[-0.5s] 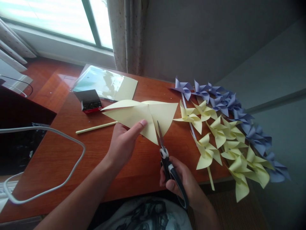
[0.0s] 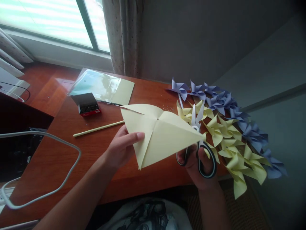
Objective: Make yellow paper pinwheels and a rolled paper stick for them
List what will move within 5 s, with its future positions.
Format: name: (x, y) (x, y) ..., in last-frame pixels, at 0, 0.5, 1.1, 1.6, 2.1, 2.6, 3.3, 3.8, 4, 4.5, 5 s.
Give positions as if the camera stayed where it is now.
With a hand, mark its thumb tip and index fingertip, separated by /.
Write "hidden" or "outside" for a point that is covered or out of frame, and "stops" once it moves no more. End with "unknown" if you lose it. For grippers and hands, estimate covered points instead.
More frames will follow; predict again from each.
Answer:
yellow square paper sheet: (152, 128) (163, 140) (168, 118) (152, 104) (138, 102) (139, 107) (137, 106) stops
black and white scissors: (196, 131) (206, 127) (216, 127) (199, 129) (166, 154) (162, 152) stops
right hand: (199, 147)/(187, 148) (187, 143)/(189, 137) (187, 133)/(191, 132) (183, 142)/(180, 145) (170, 176)/(165, 173) (167, 174)/(161, 170) (168, 172)/(162, 169) (168, 174)/(163, 170) stops

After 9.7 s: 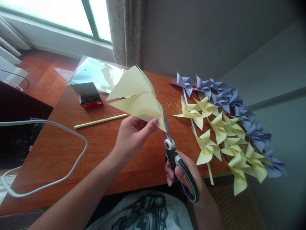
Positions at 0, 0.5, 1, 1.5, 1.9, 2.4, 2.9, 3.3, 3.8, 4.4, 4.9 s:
yellow square paper sheet: (137, 96) (143, 95) (141, 95) (140, 95) (141, 92) (139, 99) (141, 103) (144, 104) (144, 104) (144, 102) (147, 107)
left hand: (161, 121)/(158, 126) (159, 120)/(158, 127) (159, 120)/(158, 127) (159, 120)/(158, 125) (158, 120)/(157, 126) (148, 112)/(150, 109) (155, 117)/(155, 113) (158, 121)/(157, 115) (158, 119)/(157, 113) (157, 119)/(157, 115) (154, 118)/(154, 111)
right hand: (175, 169)/(169, 169) (177, 171)/(168, 169) (176, 170)/(169, 169) (174, 169)/(169, 169) (171, 168)/(169, 168) (165, 173)/(167, 170) (171, 171)/(167, 170) (171, 167)/(167, 167) (170, 166)/(167, 167) (169, 166)/(168, 169) (168, 169)/(166, 168)

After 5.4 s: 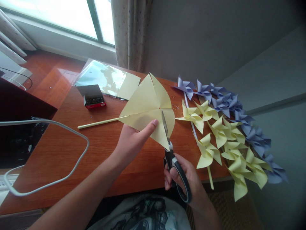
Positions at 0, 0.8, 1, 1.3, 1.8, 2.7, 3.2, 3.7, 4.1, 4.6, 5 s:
yellow square paper sheet: (150, 110) (146, 107) (138, 104) (152, 118) (165, 133) (171, 116) (146, 100) (155, 105) (156, 106) stops
black and white scissors: (170, 149) (166, 154) (171, 161) (206, 140) (212, 128) (204, 127) (175, 145) (169, 146) stops
left hand: (158, 121)/(158, 115) (155, 117)/(154, 111) (147, 111)/(146, 106) (159, 122)/(159, 114) unknown
right hand: (170, 169)/(167, 171) (173, 178)/(167, 176) (176, 195)/(171, 180) (194, 166)/(189, 155) (187, 142)/(191, 138) (177, 133)/(184, 132) (175, 164)/(173, 161) (170, 168)/(169, 164) stops

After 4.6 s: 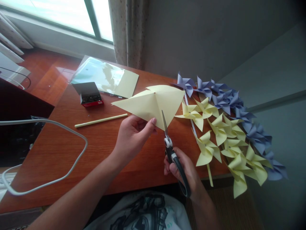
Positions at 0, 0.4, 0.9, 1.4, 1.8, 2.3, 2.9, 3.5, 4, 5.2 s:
yellow square paper sheet: (153, 104) (153, 105) (153, 106) (153, 104) (153, 104) (152, 105) (152, 109) (155, 110) (153, 111) (153, 112)
left hand: (157, 121)/(156, 126) (158, 121)/(157, 126) (158, 121)/(157, 127) (158, 121)/(157, 126) (157, 120)/(156, 125) (157, 120)/(155, 126) (159, 122)/(158, 129) (162, 126)/(160, 131) (162, 126)/(161, 131) (159, 122)/(158, 118)

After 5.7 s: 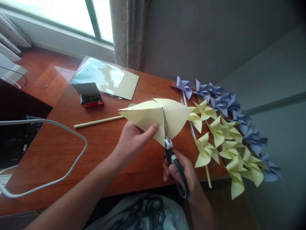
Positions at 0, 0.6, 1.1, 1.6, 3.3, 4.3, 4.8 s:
yellow square paper sheet: (159, 116) (161, 118) (160, 116) (160, 116) (126, 96) (136, 103) (139, 104)
black and white scissors: (168, 144) (172, 148) (172, 148) (172, 148) (168, 142) (169, 123) (166, 120)
left hand: (161, 125)/(158, 129) (164, 129)/(163, 130) (164, 129)/(164, 125) (165, 129)/(164, 126) (133, 104)/(128, 104) (140, 109)/(137, 116) (142, 110)/(139, 115)
right hand: (169, 165)/(168, 166) (168, 163)/(167, 162) (167, 163)/(166, 161) (166, 162)/(166, 161) (168, 164)/(166, 160) (171, 140)/(174, 133) (169, 136)/(172, 132)

